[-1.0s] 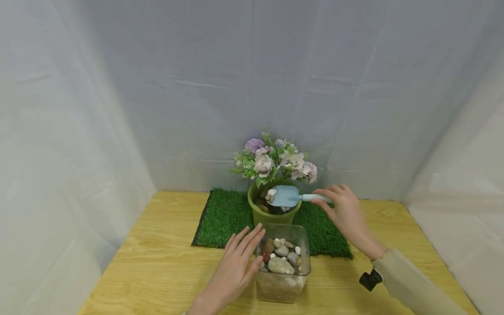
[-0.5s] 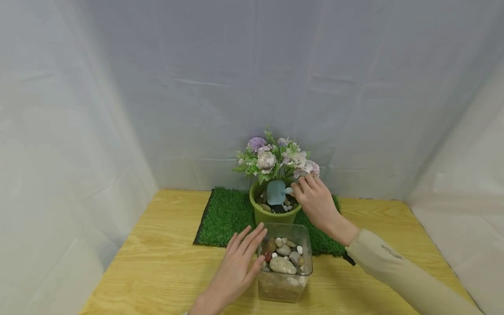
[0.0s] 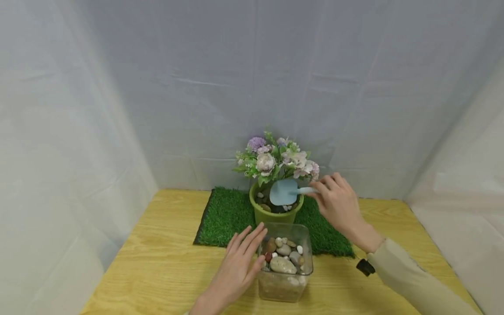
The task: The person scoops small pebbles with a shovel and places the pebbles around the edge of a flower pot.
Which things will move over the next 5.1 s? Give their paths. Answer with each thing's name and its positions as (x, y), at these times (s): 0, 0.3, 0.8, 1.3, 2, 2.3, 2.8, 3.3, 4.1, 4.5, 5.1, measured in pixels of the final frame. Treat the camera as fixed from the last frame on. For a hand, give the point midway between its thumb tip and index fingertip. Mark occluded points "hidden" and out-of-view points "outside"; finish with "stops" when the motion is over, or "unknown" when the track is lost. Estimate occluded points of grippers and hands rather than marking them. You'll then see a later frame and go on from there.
light blue toy shovel: (289, 192) (307, 208) (322, 217) (299, 245) (294, 259) (294, 258) (288, 257) (286, 252) (298, 244) (297, 244) (311, 216)
right hand: (301, 189) (324, 202) (338, 209) (307, 226) (296, 242) (293, 238) (295, 240) (295, 234) (311, 230) (313, 231) (329, 210)

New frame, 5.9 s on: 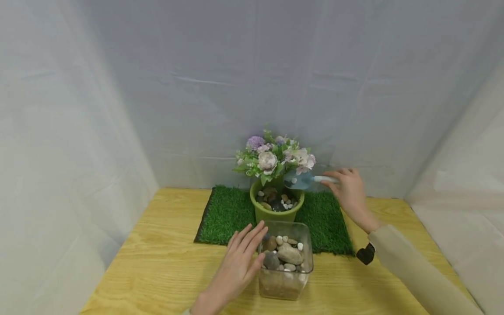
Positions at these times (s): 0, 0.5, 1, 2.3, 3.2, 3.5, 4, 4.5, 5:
light blue toy shovel: (304, 179) (295, 179) (307, 186) (292, 247) (279, 243) (286, 251) (284, 250) (286, 251) (287, 258)
large beige stone: (290, 254) (290, 254) (290, 254) hidden hidden hidden hidden (288, 240) (288, 242)
right hand: (314, 178) (302, 178) (318, 185) (297, 228) (270, 245) (276, 231) (287, 227) (293, 235) (295, 243)

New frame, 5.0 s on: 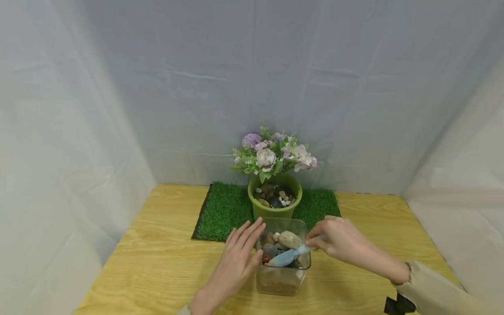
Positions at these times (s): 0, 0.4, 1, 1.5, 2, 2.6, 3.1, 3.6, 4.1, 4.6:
light blue toy shovel: (289, 255) (287, 250) (284, 249) (294, 240) (305, 222) (309, 182) (303, 174) (310, 179) (318, 196) (311, 210)
right hand: (297, 240) (300, 237) (295, 235) (311, 229) (324, 215) (320, 179) (305, 174) (316, 178) (334, 195) (330, 204)

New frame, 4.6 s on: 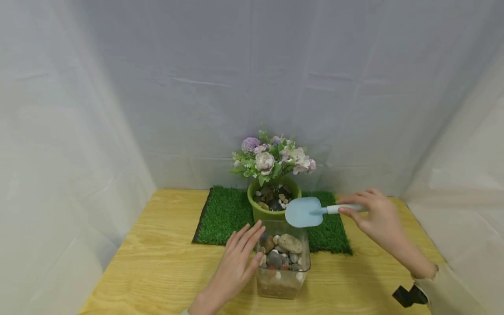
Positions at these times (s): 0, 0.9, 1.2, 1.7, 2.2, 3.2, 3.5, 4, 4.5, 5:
light blue toy shovel: (310, 212) (287, 255) (288, 252) (283, 252) (285, 249) (291, 239) (301, 222) (314, 192) (317, 190) (316, 201)
red pebble: hidden hidden hidden hidden (267, 265) (268, 239) (279, 219) (295, 189) (286, 206) (286, 206)
right hand: (328, 206) (293, 239) (295, 236) (292, 237) (296, 232) (307, 228) (318, 214) (329, 189) (330, 186) (334, 201)

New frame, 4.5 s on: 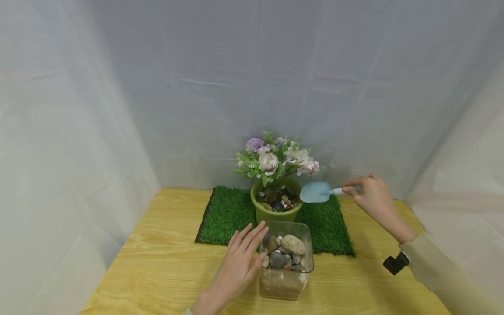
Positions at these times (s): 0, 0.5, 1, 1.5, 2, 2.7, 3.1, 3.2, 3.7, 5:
light blue toy shovel: (320, 192) (319, 202) (313, 222) (295, 252) (287, 255) (286, 255) (286, 250) (285, 251) (286, 253) (298, 241)
right hand: (334, 187) (337, 203) (332, 211) (303, 229) (293, 234) (295, 241) (296, 233) (295, 234) (297, 236) (316, 229)

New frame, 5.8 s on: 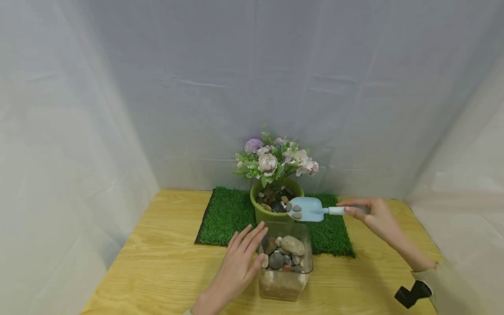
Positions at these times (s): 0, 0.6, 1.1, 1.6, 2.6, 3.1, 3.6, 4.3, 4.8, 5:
light blue toy shovel: (312, 210) (314, 190) (318, 185) (314, 184) (299, 244) (293, 254) (292, 252) (293, 252) (285, 255) (286, 255)
right hand: (331, 205) (325, 186) (329, 182) (326, 184) (306, 225) (292, 235) (287, 231) (292, 229) (291, 236) (292, 239)

